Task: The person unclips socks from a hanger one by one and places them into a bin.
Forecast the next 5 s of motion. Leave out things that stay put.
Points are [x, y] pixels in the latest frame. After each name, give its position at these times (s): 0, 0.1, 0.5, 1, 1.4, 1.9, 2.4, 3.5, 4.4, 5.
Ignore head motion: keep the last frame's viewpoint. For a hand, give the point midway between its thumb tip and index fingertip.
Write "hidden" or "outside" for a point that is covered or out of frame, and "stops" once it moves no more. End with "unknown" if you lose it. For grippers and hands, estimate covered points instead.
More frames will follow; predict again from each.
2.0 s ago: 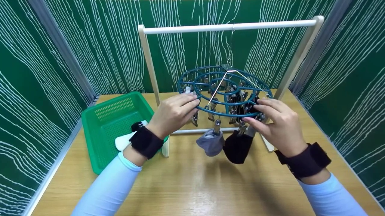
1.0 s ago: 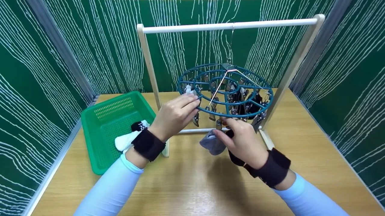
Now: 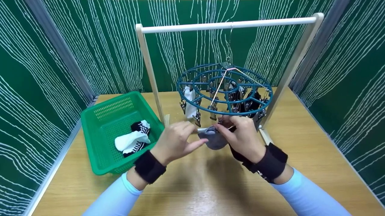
gray sock: [212, 138] [212, 138] [213, 138] [214, 137] [215, 141] [206, 141] [197, 140] [151, 115] [133, 117] [134, 139]
left hand: [209, 137] [210, 140] [219, 140] [221, 139] [218, 140] [206, 138] [204, 131] [155, 106] [138, 107] [137, 132]

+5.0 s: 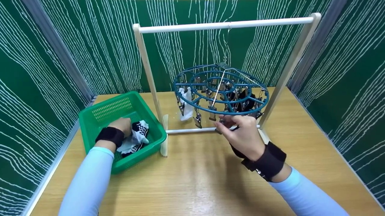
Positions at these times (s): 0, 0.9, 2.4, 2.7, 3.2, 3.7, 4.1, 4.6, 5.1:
left hand: [136, 132] [145, 116] [212, 108] [209, 105] [202, 104] [198, 102] [194, 99] [193, 97] [211, 106]
right hand: [225, 120] [227, 121] [225, 121] [224, 122] [228, 124] [254, 110] [255, 109] [252, 111] [246, 113]

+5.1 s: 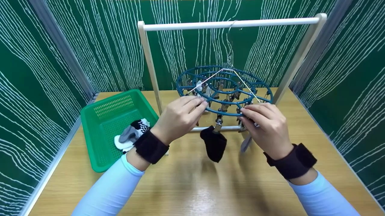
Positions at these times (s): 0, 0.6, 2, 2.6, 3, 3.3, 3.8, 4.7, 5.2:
black sock: [214, 143] [214, 143] [214, 143] [214, 143] [218, 142] [218, 142] [216, 141] [188, 129] [161, 119]
left hand: [213, 105] [212, 103] [206, 109] [213, 135] [224, 139] [224, 137] [220, 136] [191, 124] [164, 113]
right hand: [248, 113] [234, 124] [222, 122] [222, 121] [222, 121] [223, 120] [226, 120] stops

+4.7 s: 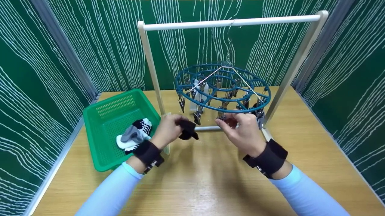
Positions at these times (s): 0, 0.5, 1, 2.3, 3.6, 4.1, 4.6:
black sock: [188, 129] [161, 119] [137, 112] [139, 127] [129, 135] stops
left hand: [192, 123] [165, 113] [141, 103] [141, 128] [150, 115] [166, 92] [205, 99]

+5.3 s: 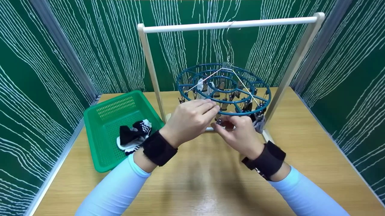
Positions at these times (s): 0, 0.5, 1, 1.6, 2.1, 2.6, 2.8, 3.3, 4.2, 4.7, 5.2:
left hand: [226, 110] [219, 106] [209, 104] [200, 99] [201, 98] [211, 104] [209, 103] [206, 103] [206, 105] [205, 108] [210, 132]
right hand: [224, 122] [224, 127] [251, 109] [262, 106] [256, 110] [249, 112] [248, 110] [240, 124] [223, 122] stops

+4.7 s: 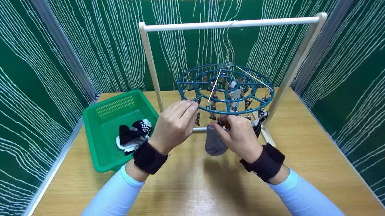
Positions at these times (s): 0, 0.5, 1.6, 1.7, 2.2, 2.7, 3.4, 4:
gray sock: [215, 141] [215, 141] [208, 141] [208, 140] [201, 142] [188, 136] [152, 124] [132, 121]
left hand: [206, 107] [211, 132] [213, 137] [213, 137] [208, 133] [195, 126] [157, 114] [140, 110]

